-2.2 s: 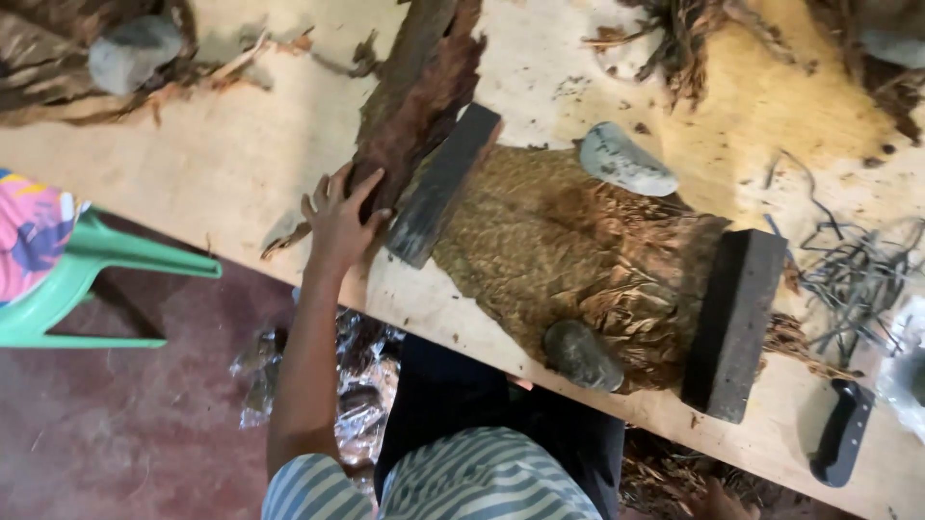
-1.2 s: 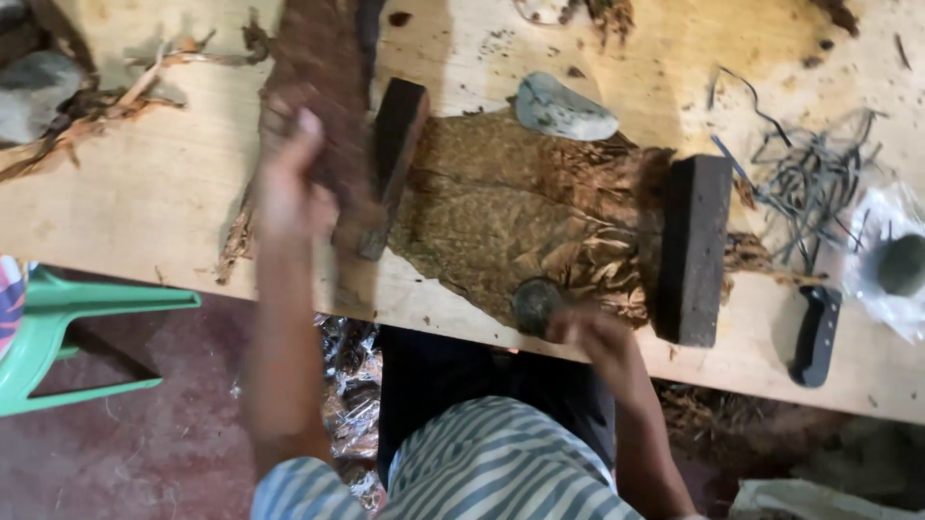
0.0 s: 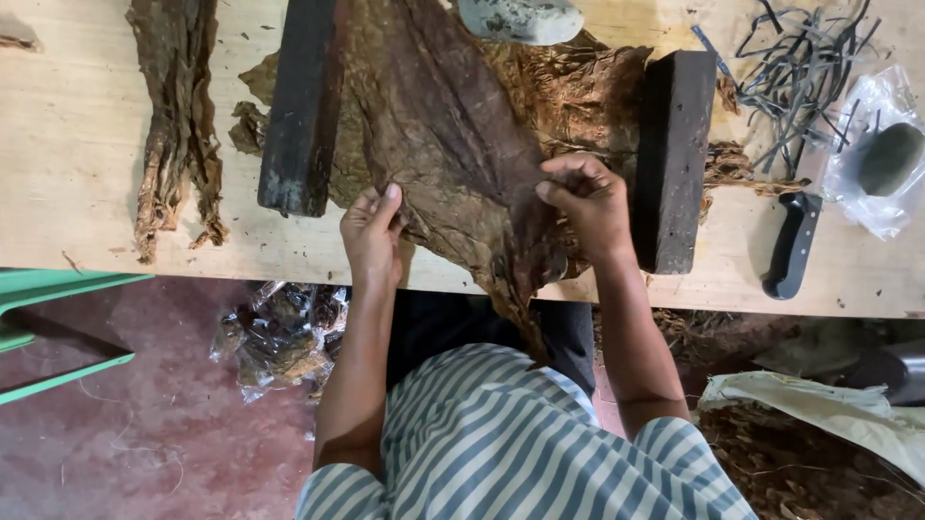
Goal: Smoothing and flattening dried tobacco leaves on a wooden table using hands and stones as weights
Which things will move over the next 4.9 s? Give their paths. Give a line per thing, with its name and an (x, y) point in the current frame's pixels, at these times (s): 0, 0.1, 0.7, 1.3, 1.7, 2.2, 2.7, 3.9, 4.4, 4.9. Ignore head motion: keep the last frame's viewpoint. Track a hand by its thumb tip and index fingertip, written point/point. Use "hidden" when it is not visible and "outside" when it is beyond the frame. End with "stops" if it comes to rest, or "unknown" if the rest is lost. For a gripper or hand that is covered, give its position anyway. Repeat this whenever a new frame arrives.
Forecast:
reddish-brown tobacco leaf: (451, 137) (457, 138) (448, 152) (497, 153) (529, 170) (498, 174) (527, 178) (516, 202) (517, 205) (504, 190)
left hand: (396, 188)/(393, 190) (402, 195)/(397, 196) (454, 214)/(446, 189) (378, 220)/(389, 220) (439, 271)/(442, 271) (449, 135)/(403, 112) (451, 177)/(451, 162) (443, 130)/(436, 138) (460, 129)/(457, 121) (427, 136)/(439, 144)
right hand: (537, 190)/(546, 167) (543, 185)/(550, 164) (489, 222)/(498, 183) (631, 88)/(625, 106) (604, 160)/(603, 144) (489, 162)/(497, 143) (530, 165)/(553, 170) (540, 189)/(542, 197) (484, 144)/(497, 105) (502, 84)/(501, 91)

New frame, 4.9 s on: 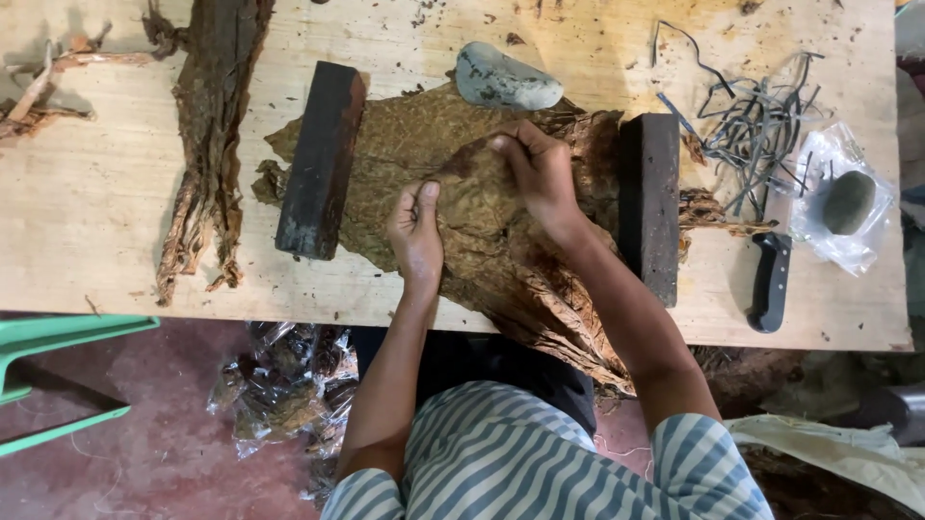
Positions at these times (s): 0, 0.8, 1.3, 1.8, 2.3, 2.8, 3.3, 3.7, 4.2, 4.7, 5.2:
reddish-brown tobacco leaf: (499, 231) (526, 219) (525, 164) (472, 156) (474, 160) (490, 167) (491, 159) (482, 161) stops
pale gray oblong stone: (506, 79) (506, 79) (506, 79) (506, 79) (506, 79) (506, 79) (506, 79) (506, 79) (498, 65) (513, 37) (527, 92)
left hand: (430, 185)/(440, 192) (386, 194)/(428, 202) (437, 265)/(419, 247) (441, 264)/(399, 240) (455, 224)/(422, 199) (541, 157)/(505, 103) (539, 158)/(510, 112) (534, 165)/(509, 113) (538, 163)/(513, 113) (537, 163)/(512, 112) (537, 160)/(515, 124)
right hand: (494, 141)/(494, 147) (615, 227)/(610, 225) unknown

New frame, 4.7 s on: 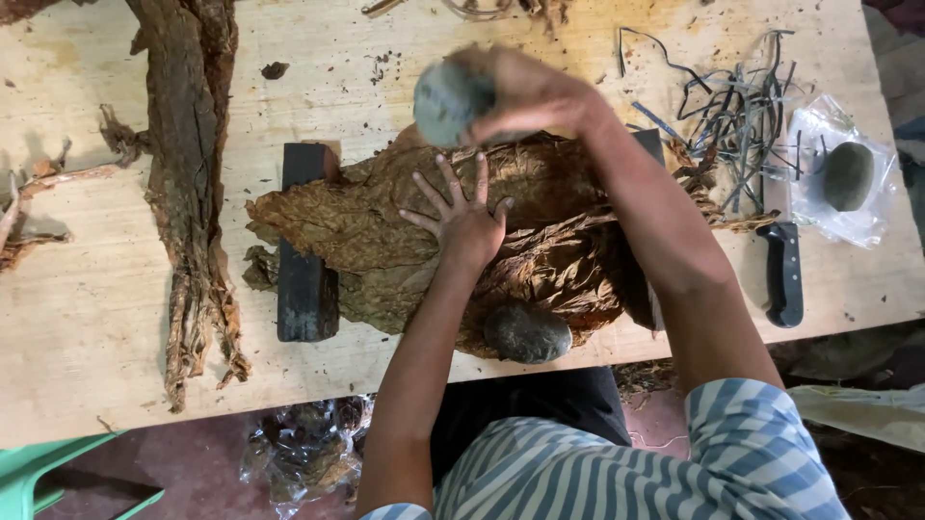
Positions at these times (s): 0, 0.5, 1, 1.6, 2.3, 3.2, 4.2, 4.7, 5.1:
pale gray oblong stone: (462, 101) (490, 140) (470, 90) (483, 151) (500, 175) (499, 160) (495, 147) (480, 129) (481, 169)
left hand: (514, 198)/(479, 152) (513, 194)/(485, 161) (517, 196)/(482, 151) (522, 200)/(432, 160) (478, 132)/(468, 135) (464, 132)/(477, 131) (474, 95)/(479, 103) (442, 89)/(449, 100) (426, 199)/(426, 190)
right hand: (472, 139)/(447, 70) (478, 147)/(470, 116) (474, 135)/(476, 55) (466, 186)/(477, 109) (482, 186)/(461, 159) (509, 181)/(455, 153) (482, 182)/(456, 135) (483, 147)/(448, 117) (513, 154)/(508, 123)

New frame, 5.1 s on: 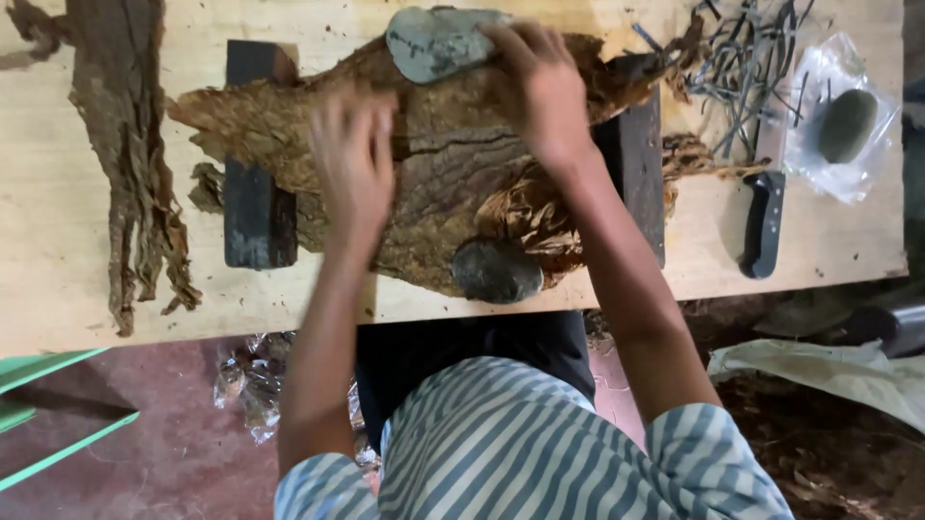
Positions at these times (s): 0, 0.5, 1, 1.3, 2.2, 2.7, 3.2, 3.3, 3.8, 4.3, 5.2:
reddish-brown tobacco leaf: (431, 137) (430, 144) (443, 161) (458, 165) (460, 170) (459, 162) (461, 155) stops
dark gray rounded stone: (496, 270) (496, 270) (496, 270) (496, 270) (496, 270) (499, 283) (529, 293) (548, 290) (468, 258) stops
thick dark wooden block: (636, 166) (636, 166) (636, 166) (636, 166) (636, 166) (636, 166) (636, 166) (636, 166) (636, 166) (633, 155) (659, 153)
left hand: (386, 115)/(388, 105) (446, 228)/(443, 225) (460, 293)/(461, 299) (467, 299)/(469, 289) (463, 298)/(472, 298) (473, 267)/(478, 266) (474, 291)/(487, 288) (477, 293)/(491, 290) (482, 301)/(478, 312) (480, 257)/(493, 241) (577, 195)/(566, 121)
right hand: (490, 71)/(484, 30) (489, 190)/(499, 184) (520, 271)/(509, 264) (529, 266)/(515, 257) (536, 293)/(521, 286) (491, 308)/(513, 266) (513, 328)/(540, 268) (530, 331)/(561, 270) (457, 294)/(480, 244) (588, 233)/(637, 195) (626, 227)/(690, 207)

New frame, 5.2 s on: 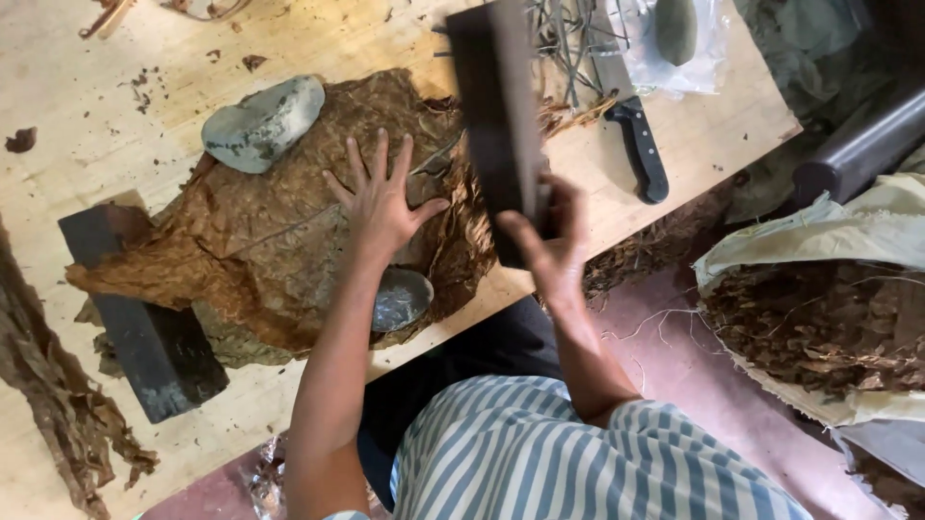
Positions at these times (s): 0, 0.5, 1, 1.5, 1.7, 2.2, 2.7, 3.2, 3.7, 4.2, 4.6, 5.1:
reddish-brown tobacco leaf: (318, 220) (318, 220) (318, 220) (280, 240) (283, 234) (251, 259) (258, 265) (238, 287) stops
thick dark wooden block: (499, 133) (458, 134) (456, 147) (473, 160) stops
long dark wooden block: (142, 311) (142, 311) (142, 311) (142, 311) (142, 311) (142, 311) (142, 311) (142, 311) (154, 317) (55, 360) (79, 310) (142, 286)
left hand: (450, 202)/(409, 140) (449, 210)/(399, 140) (328, 224)/(316, 196) (106, 290)/outside (65, 310)/(38, 308) (2, 333)/(38, 335) (27, 322)/(38, 341) (26, 328)/(4, 335) (125, 355)/(73, 345) (106, 393)/(4, 417) (149, 377)/(58, 381) (179, 346)/(126, 329)
right hand: (487, 219)/(535, 176) (476, 212)/(496, 166) (469, 215)/(481, 174) (278, 343)/(244, 319) (269, 360)/(248, 355) (176, 336)/(113, 279) (208, 336)/(138, 267) (210, 337)/(144, 263) (214, 335)/(147, 265) (219, 337)/(150, 278) (223, 335)/(167, 281) (251, 296)/(164, 284)

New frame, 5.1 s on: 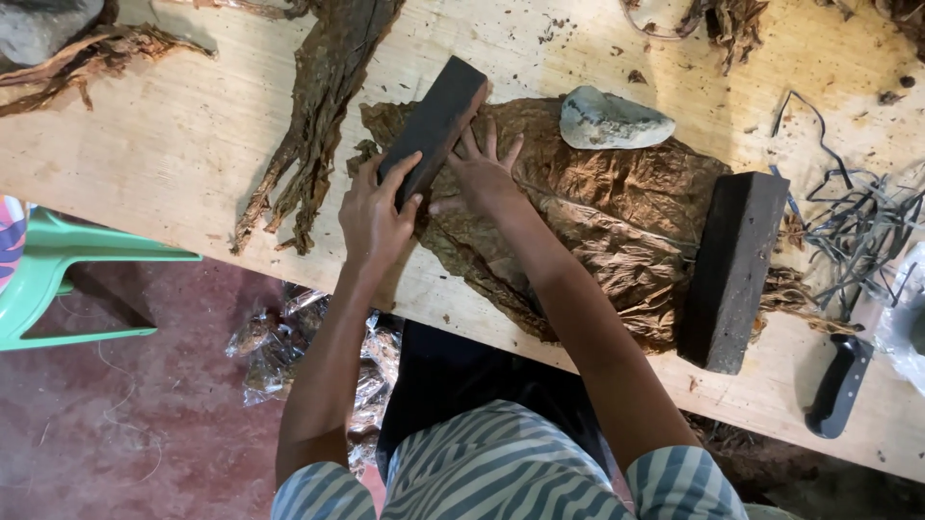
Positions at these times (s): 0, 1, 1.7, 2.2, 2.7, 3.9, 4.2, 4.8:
olive-brown tobacco leaf: (338, 61) (338, 61) (338, 61) (337, 41) outside (670, 202) (657, 218) (652, 258)
long dark wooden block: (432, 136) (417, 128) (411, 131) (406, 145) stops
left hand: (416, 195)/(415, 154) (412, 185)/(407, 148) (413, 182)/(405, 145) (330, 151)/(305, 137) (255, 86)/(259, 89) (585, 300)/(567, 272) (582, 270)/(569, 264) (551, 296)/(538, 285)
right hand: (475, 207)/(436, 146) (441, 211)/(450, 148) (492, 310)/(505, 248) (499, 303)/(508, 250) (498, 301)/(505, 256) (607, 304)/(612, 280) (622, 345)/(619, 318) (719, 308)/(715, 310)

